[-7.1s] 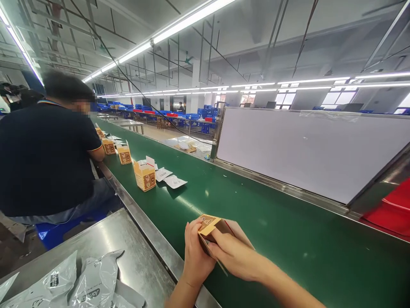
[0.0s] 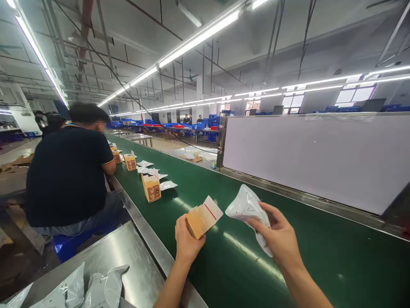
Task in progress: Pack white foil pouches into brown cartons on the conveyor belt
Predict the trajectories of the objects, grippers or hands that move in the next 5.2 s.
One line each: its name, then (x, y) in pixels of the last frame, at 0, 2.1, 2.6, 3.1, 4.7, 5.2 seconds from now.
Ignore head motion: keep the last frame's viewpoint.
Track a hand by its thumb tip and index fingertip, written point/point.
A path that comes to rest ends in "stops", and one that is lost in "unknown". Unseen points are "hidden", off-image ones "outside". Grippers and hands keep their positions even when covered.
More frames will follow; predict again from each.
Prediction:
brown carton: (151, 188) (168, 204) hidden hidden hidden hidden
white foil pouch: (168, 186) (168, 186) (186, 199) (206, 214) hidden hidden
left hand: (200, 235)/(189, 218) (170, 212)/(154, 202) unknown

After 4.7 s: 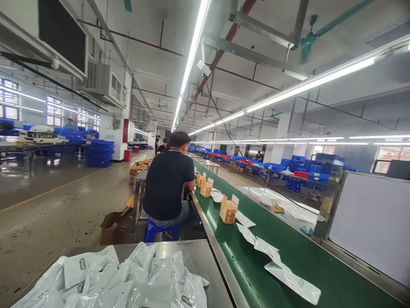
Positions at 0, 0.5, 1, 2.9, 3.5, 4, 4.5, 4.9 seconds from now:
brown carton: (228, 210) (228, 210) (228, 210) outside outside hidden hidden hidden
white foil pouch: (295, 282) (295, 282) (295, 282) outside hidden hidden hidden hidden
pair of white foil pouches: (259, 243) (259, 243) (259, 243) (259, 243) (259, 243) (259, 243) (259, 243) outside
white foil pouch: (244, 220) (244, 220) (244, 220) (244, 220) (244, 220) (244, 220) (244, 220) outside

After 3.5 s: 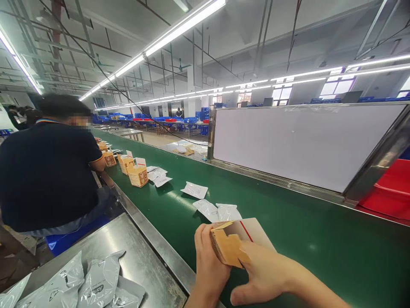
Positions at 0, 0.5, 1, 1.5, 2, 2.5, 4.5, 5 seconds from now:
brown carton: (138, 175) (138, 175) (138, 175) (138, 175) (138, 175) (138, 175) (279, 255) hidden
pair of white foil pouches: (217, 211) (217, 211) (217, 211) (222, 219) (168, 249) (105, 284) hidden hidden
white foil pouch: (195, 190) (195, 190) (195, 190) (202, 194) (173, 213) (92, 247) hidden hidden
left hand: (223, 247)/(212, 227) (226, 277)/(224, 254) (212, 200)/(203, 190) (230, 212)/(227, 208) (202, 208)/(208, 205) (88, 263)/(109, 248) (251, 269)/(243, 242) (199, 211)/(186, 199)

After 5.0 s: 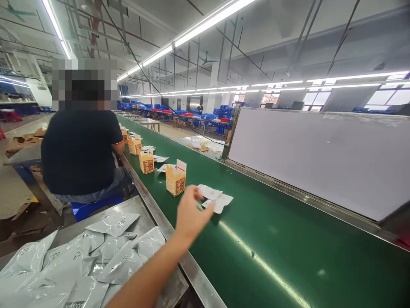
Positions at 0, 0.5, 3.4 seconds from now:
brown carton: (147, 162) (147, 162) (192, 188)
left hand: (213, 208)/(201, 193) (188, 192)/(172, 177) (184, 201)/(183, 181)

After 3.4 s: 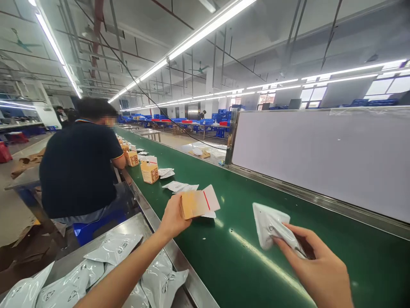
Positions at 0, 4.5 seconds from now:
left hand: (189, 218)/(186, 195) (172, 206)/(180, 198)

